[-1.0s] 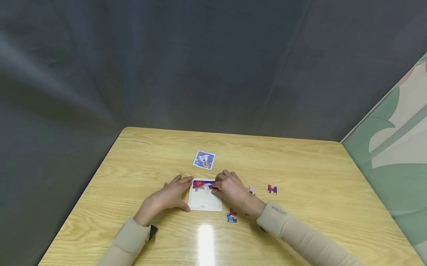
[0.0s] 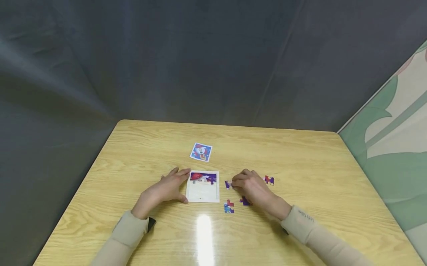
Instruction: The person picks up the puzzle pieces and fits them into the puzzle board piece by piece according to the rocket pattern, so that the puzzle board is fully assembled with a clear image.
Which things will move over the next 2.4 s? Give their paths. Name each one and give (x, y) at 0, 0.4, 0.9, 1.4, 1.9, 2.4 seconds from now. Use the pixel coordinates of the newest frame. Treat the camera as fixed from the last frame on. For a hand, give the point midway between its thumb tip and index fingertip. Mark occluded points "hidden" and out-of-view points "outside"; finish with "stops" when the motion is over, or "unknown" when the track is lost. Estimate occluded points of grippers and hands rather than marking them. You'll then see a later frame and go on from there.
white and purple edge puzzle piece: (230, 185) (230, 184) (196, 187) stops
right hand: (237, 188) (236, 188) (203, 192) (200, 189) stops

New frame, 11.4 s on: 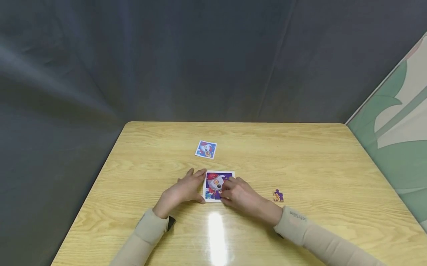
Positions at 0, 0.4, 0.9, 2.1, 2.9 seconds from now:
yellow and purple corner puzzle piece: (278, 196) (278, 196) (278, 196) (226, 193) hidden
right hand: (226, 199) (228, 195) (283, 197) (232, 197) unknown

